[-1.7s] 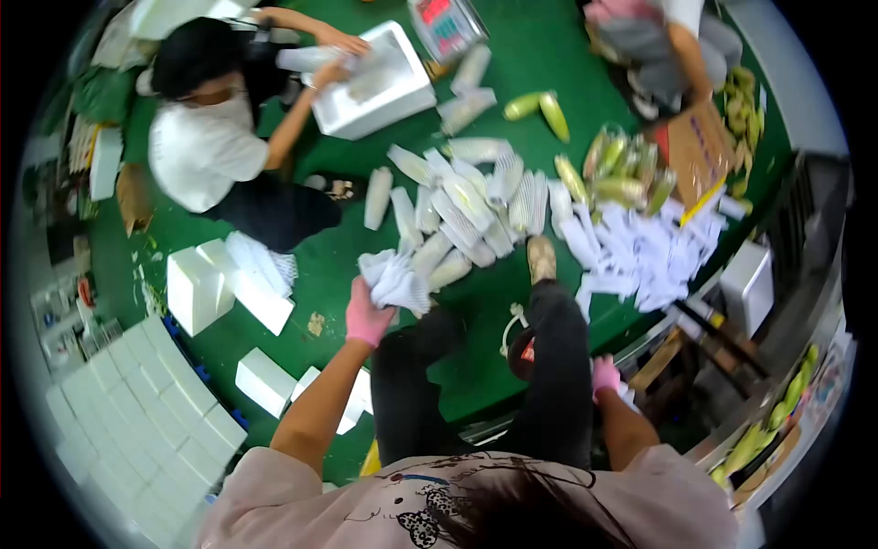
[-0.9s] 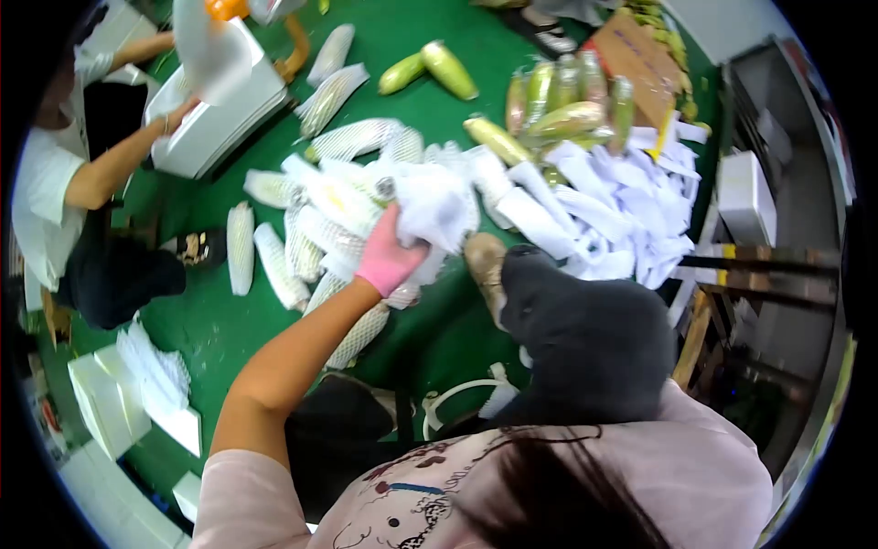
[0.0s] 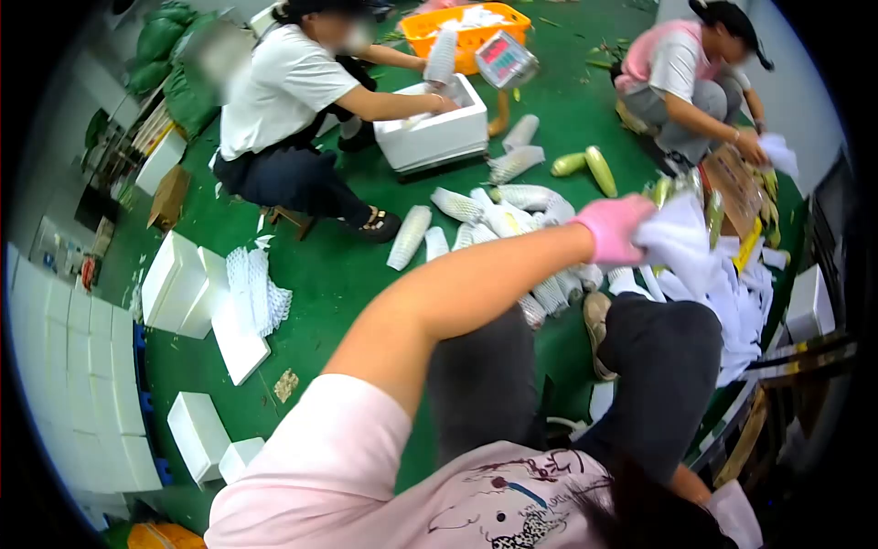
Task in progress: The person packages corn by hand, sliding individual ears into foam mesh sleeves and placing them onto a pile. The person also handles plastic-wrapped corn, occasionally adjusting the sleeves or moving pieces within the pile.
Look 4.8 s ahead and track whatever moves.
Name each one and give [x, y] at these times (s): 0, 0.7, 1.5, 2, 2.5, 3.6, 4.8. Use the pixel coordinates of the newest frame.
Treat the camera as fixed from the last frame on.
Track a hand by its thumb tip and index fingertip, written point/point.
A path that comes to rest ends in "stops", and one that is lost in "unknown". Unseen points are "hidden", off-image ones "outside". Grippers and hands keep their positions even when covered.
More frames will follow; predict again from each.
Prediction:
bunch of white foam sleeves: [678, 240] [717, 242] [701, 295] [669, 291] [703, 358] [708, 365] hidden
white foam mesh sleeve: hidden hidden [630, 326] [634, 316] [633, 287] [743, 200] [666, 286]
left hand: [645, 253]/[649, 211] [689, 283]/[694, 244] [564, 389]/[543, 378] [606, 325]/[616, 306] [621, 306]/[615, 290] [686, 204]/[698, 174] [675, 256]/[661, 244]
right hand: [655, 411]/[655, 405] [693, 265]/[695, 246] [651, 293]/[665, 262] [636, 297]/[650, 272] [684, 324]/[699, 312] [615, 429]/[627, 411] [679, 250]/[676, 246]

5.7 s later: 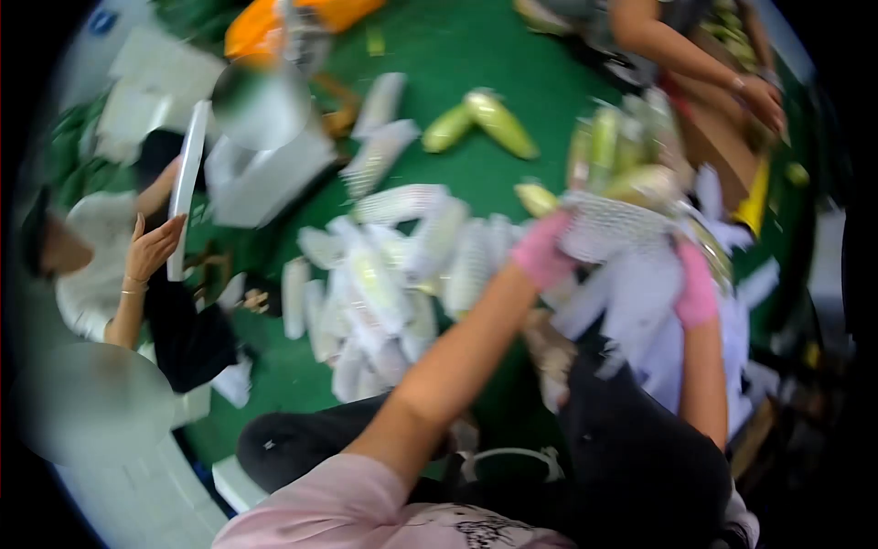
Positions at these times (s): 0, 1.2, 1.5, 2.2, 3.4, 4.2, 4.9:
white foam mesh sleeve: [620, 247] [623, 286] [623, 298] [600, 261] [551, 306] [387, 243] [384, 215]
plastic-wrapped ear of corn: hidden [662, 200] [662, 200] [662, 200] [555, 305] [393, 241] [384, 219]
white foam mesh sleeve: hidden hidden hidden hidden hidden [674, 276] [637, 275]
left hand: [568, 211]/[585, 207] [648, 307]/[672, 265] [636, 215]/[623, 177] [569, 220]/[585, 216] [553, 261]/[581, 262] [379, 176]/[400, 179] [620, 301]/[650, 274]
right hand: [685, 245]/[671, 229] [640, 284]/[641, 252] [634, 239]/[622, 222] [645, 258]/[633, 251] [630, 276]/[609, 261] [686, 272]/[682, 266] [611, 284]/[612, 260]

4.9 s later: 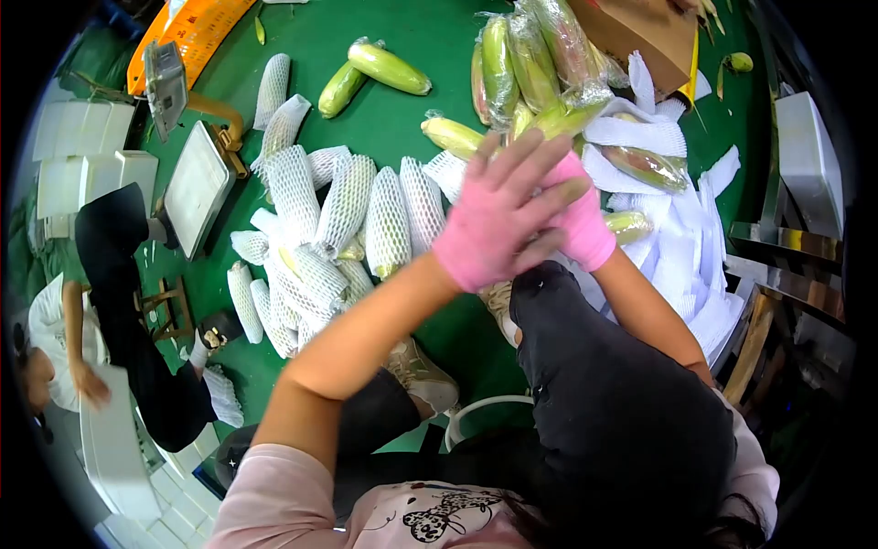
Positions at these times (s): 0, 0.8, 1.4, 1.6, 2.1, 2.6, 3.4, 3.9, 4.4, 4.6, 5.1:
white foam mesh sleeve: [559, 179] [498, 192] [398, 128] [403, 215] [538, 204] [578, 131] [568, 221] [506, 248] [297, 172] [331, 132] [331, 132]
plastic-wrapped ear of corn: [569, 117] [569, 117] [569, 117] [569, 117] [569, 117] [545, 130] [558, 213] [502, 250] [297, 172] [331, 132] [331, 132]
white foam mesh sleeve: hidden hidden hidden hidden hidden hidden hidden hidden [563, 238] [577, 212] [536, 251]
white foam mesh sleeve: hidden [526, 234] [509, 228] stops
left hand: [534, 210]/[560, 168] [506, 177]/[490, 167] [338, 95]/[342, 98] [466, 126]/[464, 129] [493, 137]/[526, 137] [532, 127]/[547, 138] [491, 167]/[512, 152] [479, 180]/[513, 175] [259, 138]/[244, 139] [305, 120]/[301, 86] [485, 177]/[472, 178]
right hand: [525, 194]/[518, 166] [507, 174]/[507, 166] [534, 290]/[529, 263] [581, 259]/[578, 234] [572, 181]/[554, 168] [598, 102]/[602, 79] [694, 223]/[637, 187] [572, 207]/[549, 197] [572, 230]/[574, 206] [576, 190]/[571, 162] [504, 185]/[504, 179]

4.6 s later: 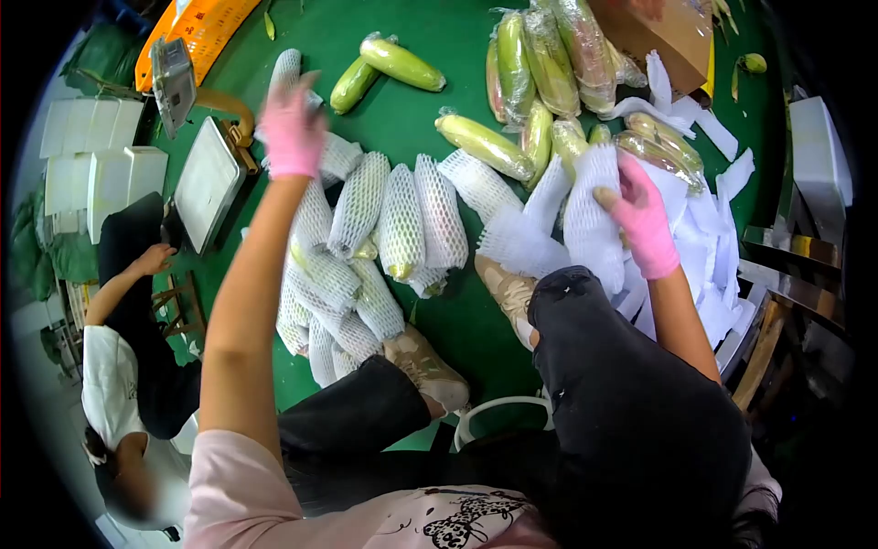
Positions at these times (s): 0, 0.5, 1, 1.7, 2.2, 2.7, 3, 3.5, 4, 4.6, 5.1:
white foam mesh sleeve: [595, 217] [551, 255] [497, 164] [478, 225] [357, 171] [258, 139] stops
plastic-wrapped yellow ear of corn: [484, 145] [484, 145] [475, 132] [476, 213] [357, 171] [257, 140] stops
white foam mesh sleeve: hidden hidden hidden hidden hidden [550, 197] [572, 240] [571, 246] [613, 199] [444, 219] [294, 106]
plastic-wrapped yellow ear of corn: hidden hidden hidden hidden hidden hidden hidden [596, 173] [543, 132] [427, 221] [380, 178]
left hand: [316, 117]/[312, 82] [501, 178]/[488, 178] [462, 146]/[456, 124] [450, 186]/[491, 169] [312, 167]/[337, 153] [493, 222]/[472, 171] [530, 173]/[493, 131] [564, 218]/[567, 215] [582, 153]/[562, 124] [449, 202]/[465, 175] [304, 118]/[301, 98]
right hand: [595, 194]/[590, 164] [521, 186]/[520, 180] [536, 157]/[549, 155] [561, 150]/[507, 145] [584, 188]/[582, 153] [581, 186]/[570, 149] [541, 166]/[511, 167] [600, 250]/[601, 238] [652, 213]/[638, 198] [551, 186]/[539, 178] [518, 163]/[537, 162]

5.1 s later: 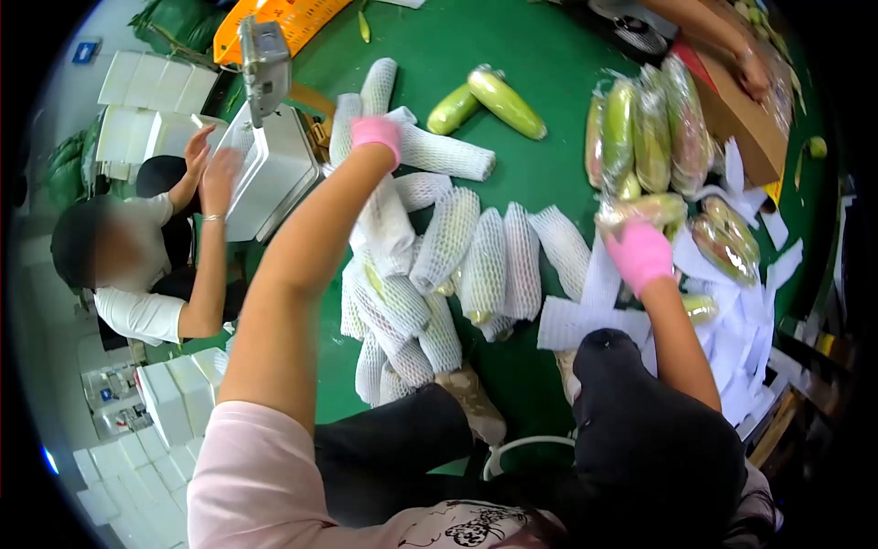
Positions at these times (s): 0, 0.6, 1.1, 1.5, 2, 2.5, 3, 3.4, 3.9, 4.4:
white foam mesh sleeve: [398, 126] [442, 175] stops
plastic-wrapped yellow ear of corn: [483, 225] [444, 176] stops
plastic-wrapped green ear of corn: [506, 103] [565, 163] [606, 254] [606, 254] [606, 254] [559, 226] [591, 334] [634, 333] [661, 340] [442, 247]
plastic-wrapped green ear of corn: [454, 110] [531, 145] [562, 200] stops
white foam mesh sleeve: [601, 274] [591, 289] [651, 263] [589, 313] [628, 286] [546, 260] [598, 320] [643, 319] [661, 341] [441, 242]
white foam mesh sleeve: [587, 324] [587, 324] [587, 324] [587, 324] [587, 324] [587, 324] [587, 324] [587, 324] [587, 324] [539, 316]
left hand: [405, 141]/[403, 118] [525, 164]/[526, 132] [581, 234]/[583, 182] [544, 216]/[568, 184] [589, 261]/[600, 249] [526, 277]/[534, 264] [581, 301]/[605, 290] [619, 324]/[629, 302] [615, 336]/[641, 327] [467, 307]/[436, 285]
right hand: [609, 238]/[624, 238] [600, 298]/[597, 285] [661, 230]/[662, 193] [583, 250]/[572, 224] [638, 248]/[621, 242] [570, 235]/[583, 203] [630, 278]/[636, 266] [661, 282]/[653, 270] [632, 312]/[613, 312] [555, 303]/[552, 287]

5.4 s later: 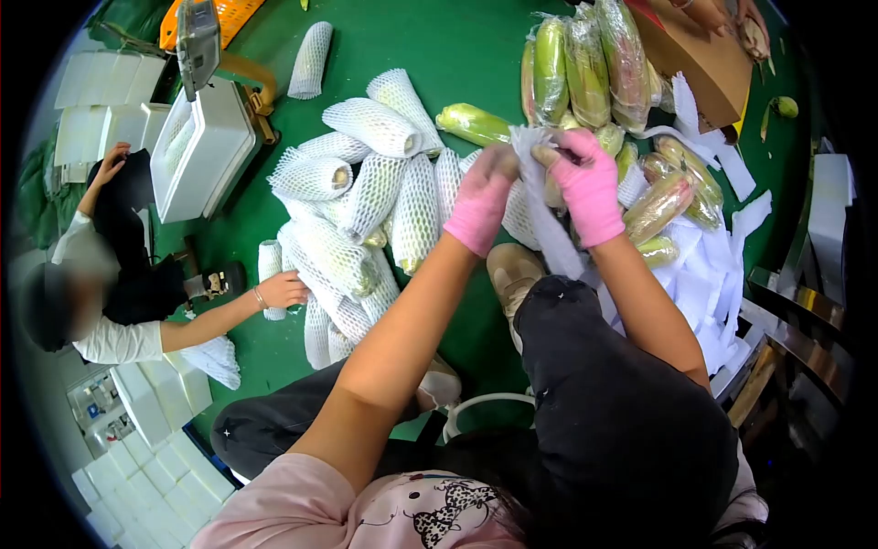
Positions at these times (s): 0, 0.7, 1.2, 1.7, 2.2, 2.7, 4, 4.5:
plastic-wrapped green ear of corn: [479, 126] [479, 126] [470, 120] [527, 157] [581, 277] [487, 231] [331, 192] [331, 192]
white foam mesh sleeve: [543, 203] [527, 214] [476, 138] [479, 231] [592, 268] [490, 225] [331, 186] [331, 186]
white foam mesh sleeve: hidden hidden hidden hidden hidden hidden [612, 199] [595, 183]
left hand: [515, 162]/[523, 154] [502, 177]/[509, 160] [451, 143]/[451, 137] [450, 180]/[452, 150] [547, 254]/[587, 260] [451, 284]/[453, 260] [557, 209]/[556, 197] [564, 192]/[543, 187]
right hand: [537, 156]/[542, 143] [572, 143]/[558, 140] [496, 132]/[503, 123] [516, 212]/[522, 171] [623, 205]/[620, 198] [574, 319]/[573, 294] [608, 221]/[616, 186] [615, 134]/[619, 124]

